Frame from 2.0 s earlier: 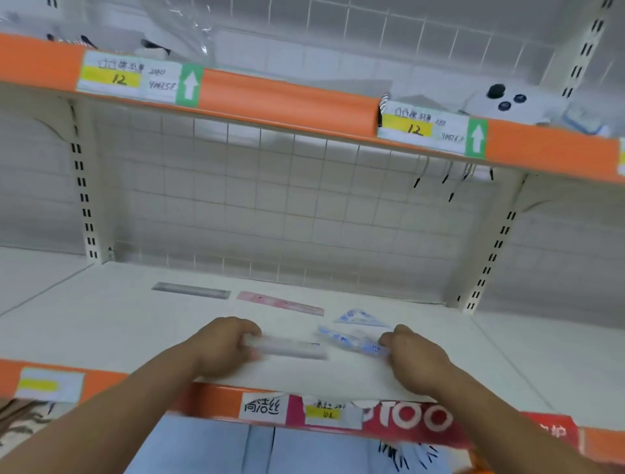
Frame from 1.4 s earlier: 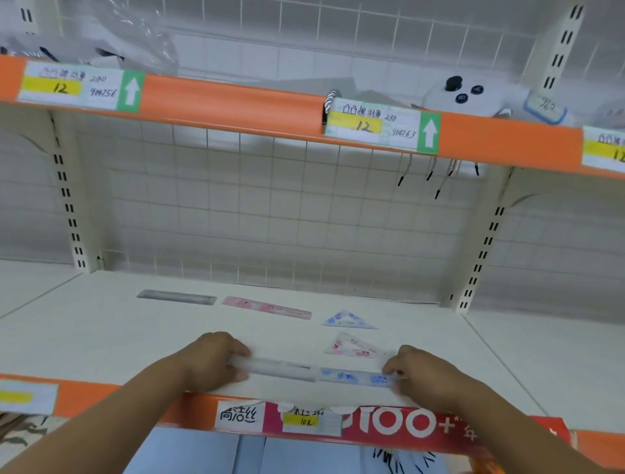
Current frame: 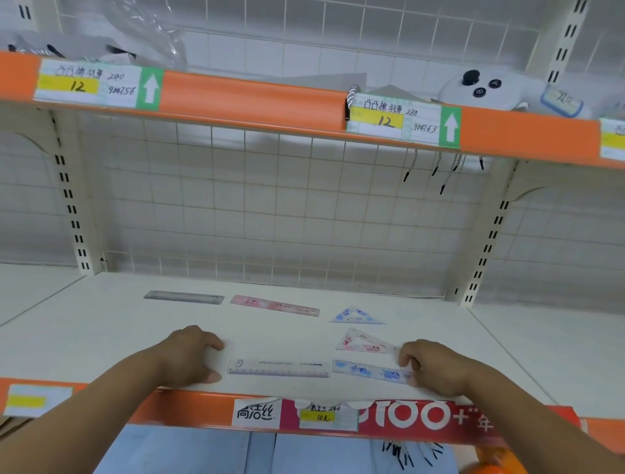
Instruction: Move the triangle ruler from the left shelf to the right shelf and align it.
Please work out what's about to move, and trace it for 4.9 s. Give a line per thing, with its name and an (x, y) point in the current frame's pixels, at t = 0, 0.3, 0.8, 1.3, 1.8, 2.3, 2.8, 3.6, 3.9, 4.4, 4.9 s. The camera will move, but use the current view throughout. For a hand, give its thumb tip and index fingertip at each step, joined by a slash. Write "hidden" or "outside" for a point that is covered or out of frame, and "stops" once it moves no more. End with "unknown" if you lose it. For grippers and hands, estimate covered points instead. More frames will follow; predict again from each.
clear straight ruler: (278, 367) (278, 367) (278, 367) (281, 368) (280, 368) (288, 369) (307, 368) (307, 368) (307, 368) (275, 367) (277, 368)
blue patterned straight ruler: (373, 371) (375, 370) (376, 369) (378, 366) (378, 367) (388, 358) (427, 339) (428, 337) (432, 337) (439, 337) (439, 337)
left hand: (220, 373)/(224, 337) (220, 374)/(225, 338) (227, 372)/(231, 338) (260, 357)/(258, 335) (270, 355)/(266, 335) (297, 356)/(292, 336) (349, 353)/(341, 337) (338, 347)/(330, 331) (326, 346)/(319, 330) (248, 356)/(243, 338) (225, 369)/(227, 346)
right hand: (405, 373)/(400, 368) (405, 374)/(402, 369) (408, 376)/(393, 362) (410, 377)/(393, 357) (410, 375)/(396, 359) (422, 372)/(404, 356) (462, 342)/(445, 338) (458, 333)/(439, 331) (407, 326)/(392, 322) (302, 374)/(301, 351) (314, 365)/(314, 353)

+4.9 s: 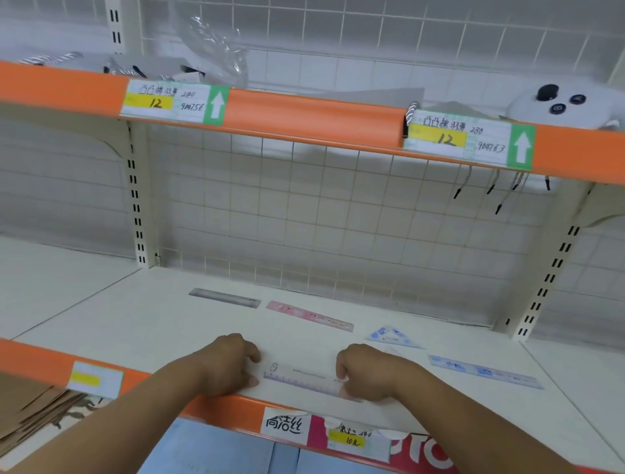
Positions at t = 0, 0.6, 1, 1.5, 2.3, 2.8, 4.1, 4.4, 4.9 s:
clear straight ruler: (309, 381) (310, 385) (311, 382) (262, 341) (209, 291) (212, 291) (185, 288) stops
left hand: (257, 374)/(261, 351) (260, 379)/(261, 354) (260, 376)/(259, 353) (222, 350)/(224, 332) (176, 329)/(187, 314) (181, 328)/(191, 315) (143, 309)/(145, 305) (90, 309)/(94, 310) outside
right hand: (346, 384)/(346, 370) (346, 389)/(348, 381) (344, 388)/(341, 370) (293, 350)/(288, 329) (242, 303)/(246, 291) (237, 301)/(242, 294) (179, 307)/(193, 310) (120, 314)/(143, 313) outside

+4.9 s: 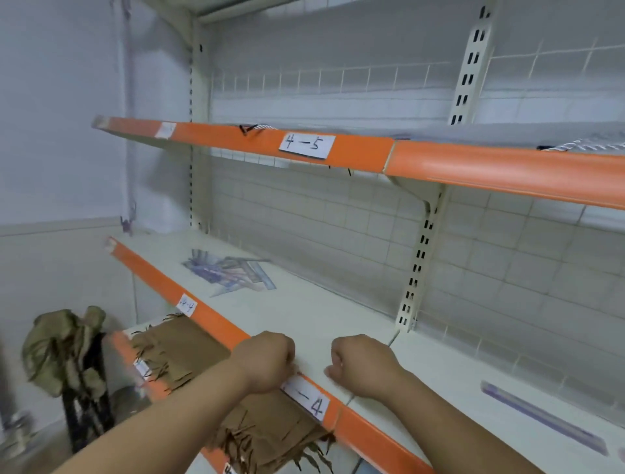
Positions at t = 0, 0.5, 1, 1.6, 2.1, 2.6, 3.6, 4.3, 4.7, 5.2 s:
blue patterned triangle ruler: hidden hidden hidden (199, 264) (213, 272) (220, 274) (217, 275) (210, 269) (205, 263) (226, 281)
pink patterned straight ruler: hidden hidden hidden hidden (229, 271) (233, 270) (236, 275) (231, 272) (234, 272) (245, 284)
left hand: (293, 358)/(288, 356) (190, 315)/(188, 315) (175, 270)/(176, 273) (182, 262)/(188, 260) (199, 276)/(204, 268) (207, 274)/(208, 270) (206, 274)/(210, 267) (201, 270)/(195, 264) (200, 266)/(186, 255) (214, 277)/(218, 274)
right hand: (324, 362)/(335, 360) (219, 317)/(231, 317) (205, 274)/(211, 275) (230, 274)/(234, 274) (231, 278)/(240, 278) (237, 277)/(245, 284) (240, 280)/(252, 286) (235, 284)/(247, 286) (239, 283)/(250, 285) (249, 297)/(261, 296)

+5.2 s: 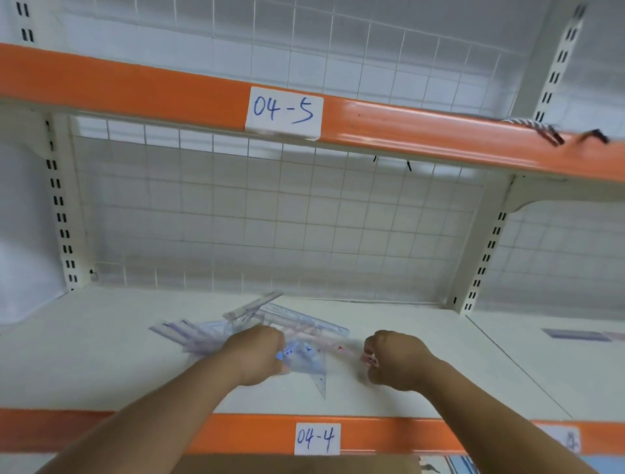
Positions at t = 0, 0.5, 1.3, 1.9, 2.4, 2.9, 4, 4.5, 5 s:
blue patterned triangle ruler: (300, 356) (405, 374) outside outside outside outside outside stops
pink patterned straight ruler: (337, 348) (449, 373) outside outside outside outside outside outside outside
left hand: (288, 361)/(278, 353) (392, 376)/(378, 360) outside outside outside outside outside outside outside
right hand: (369, 364)/(369, 352) (481, 392)/(475, 375) outside outside outside outside outside outside outside

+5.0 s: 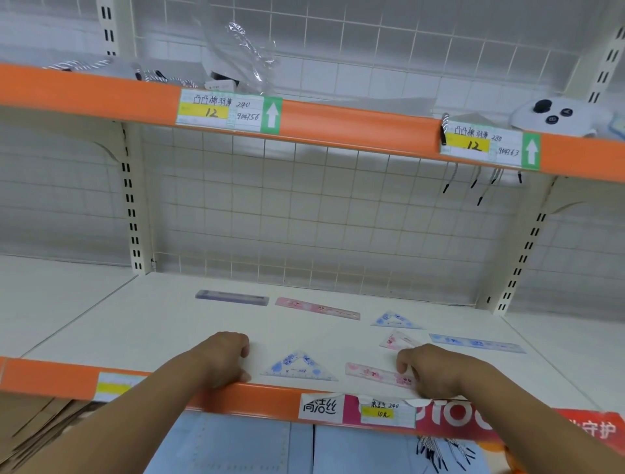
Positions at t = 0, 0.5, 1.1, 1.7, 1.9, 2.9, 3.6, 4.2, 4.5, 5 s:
blue patterned triangle ruler: (298, 367) (298, 367) (298, 367) (298, 367) (298, 367) (298, 367) (302, 365) (302, 369) (303, 361) (323, 348)
pink patterned straight ruler: (384, 375) (385, 383) (375, 366) (342, 329) (326, 318) (309, 305) (319, 307) stops
left hand: (250, 373)/(248, 352) (250, 373)/(249, 350) (250, 374)/(251, 351) (250, 368)/(251, 349) (243, 368)/(240, 347) (242, 367)/(239, 345) (285, 369)/(271, 356) (287, 372)/(272, 358) (287, 368)/(279, 357) (298, 359)/(295, 344)
right hand: (418, 382)/(396, 370) (414, 381)/(408, 373) (414, 375)/(407, 373) (369, 340)/(360, 332) (355, 329)/(347, 322) (336, 305)/(328, 311) (334, 343)/(334, 344) (315, 378)/(336, 375) (316, 370)/(322, 354) (336, 356)/(339, 343)

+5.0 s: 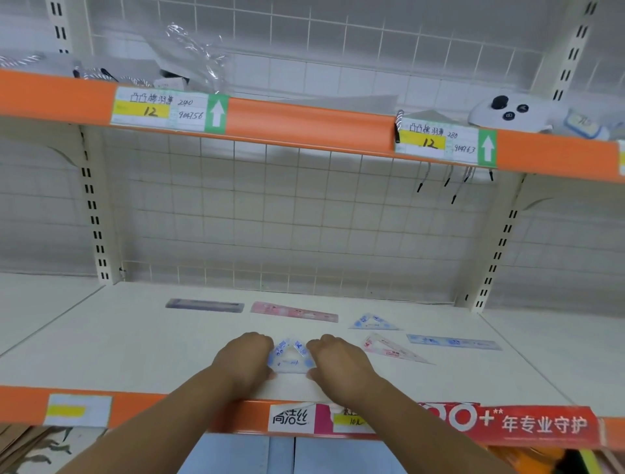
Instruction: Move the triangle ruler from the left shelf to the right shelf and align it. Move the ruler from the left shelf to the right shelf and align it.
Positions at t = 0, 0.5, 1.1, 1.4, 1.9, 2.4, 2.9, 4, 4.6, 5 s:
blue patterned triangle ruler: (291, 357) (341, 334) (382, 314) (380, 313) (381, 312) (378, 317) (378, 317) hidden hidden hidden
left hand: (270, 368)/(268, 352) (310, 357)/(301, 334) (312, 354)/(302, 342) (311, 356)/(299, 346) (306, 357)/(295, 346) (303, 353)/(290, 341) (260, 356)/(249, 348) outside outside outside
right hand: (309, 363)/(313, 349) (356, 339)/(355, 328) (393, 318)/(387, 312) (389, 319)/(384, 314) (389, 320)/(387, 319) (365, 316)/(368, 322) (285, 345)/(294, 345) outside outside outside

